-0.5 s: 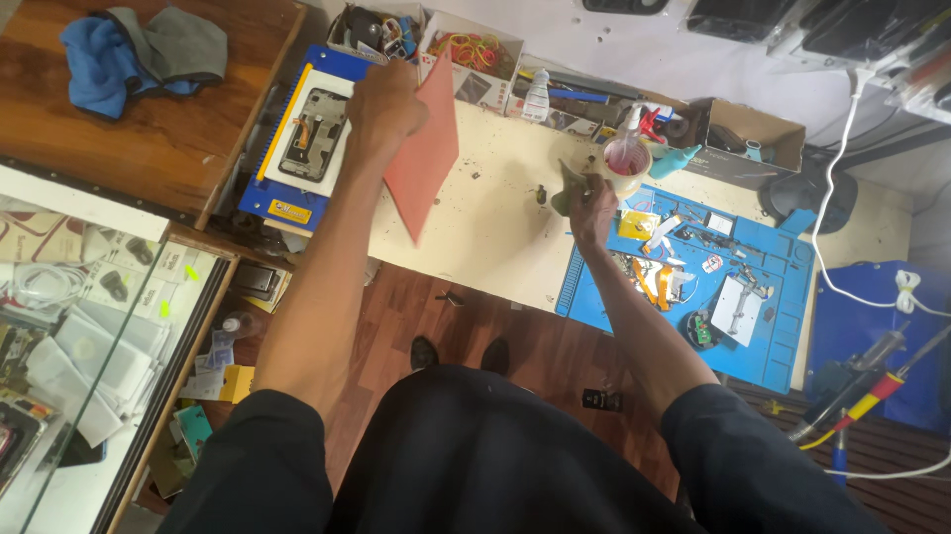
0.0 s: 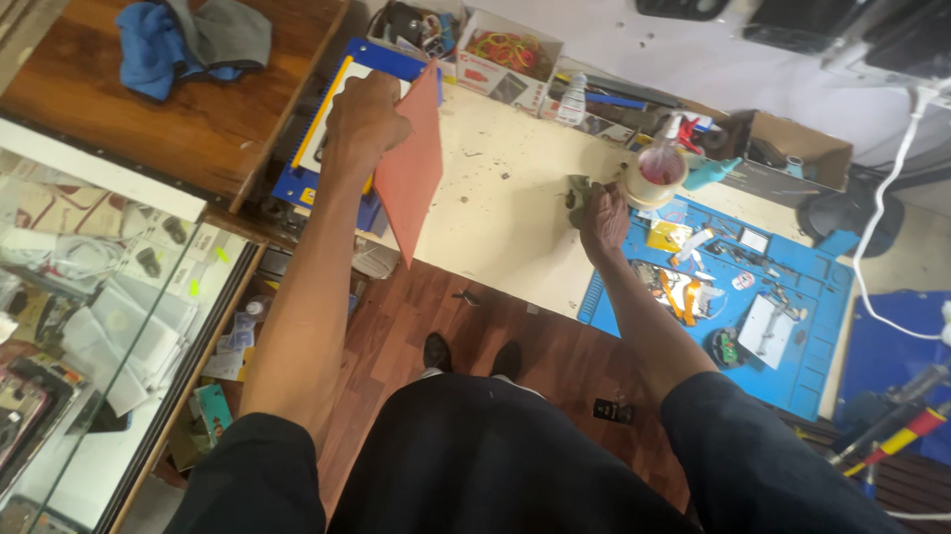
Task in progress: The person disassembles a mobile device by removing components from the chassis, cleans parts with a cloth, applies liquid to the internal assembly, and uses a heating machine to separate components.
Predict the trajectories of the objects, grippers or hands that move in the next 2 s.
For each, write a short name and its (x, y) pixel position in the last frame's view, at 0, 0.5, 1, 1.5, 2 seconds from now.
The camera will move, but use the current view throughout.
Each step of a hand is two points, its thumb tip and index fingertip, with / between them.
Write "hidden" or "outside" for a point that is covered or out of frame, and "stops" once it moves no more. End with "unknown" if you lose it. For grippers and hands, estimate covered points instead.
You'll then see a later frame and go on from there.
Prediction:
red rubber mat: (412, 163) (359, 174) (393, 180) (415, 167) (419, 156)
small green cloth: (580, 200) (542, 165) (512, 140) (550, 145) (587, 150)
left hand: (390, 127)/(387, 113) (353, 144)/(359, 121) (391, 149)/(392, 124) (404, 143)/(409, 126) (421, 116)/(431, 101)
right hand: (583, 203)/(591, 187) (548, 157)/(550, 148) (527, 150)/(524, 142) (535, 120)/(535, 114) (592, 160)/(607, 150)

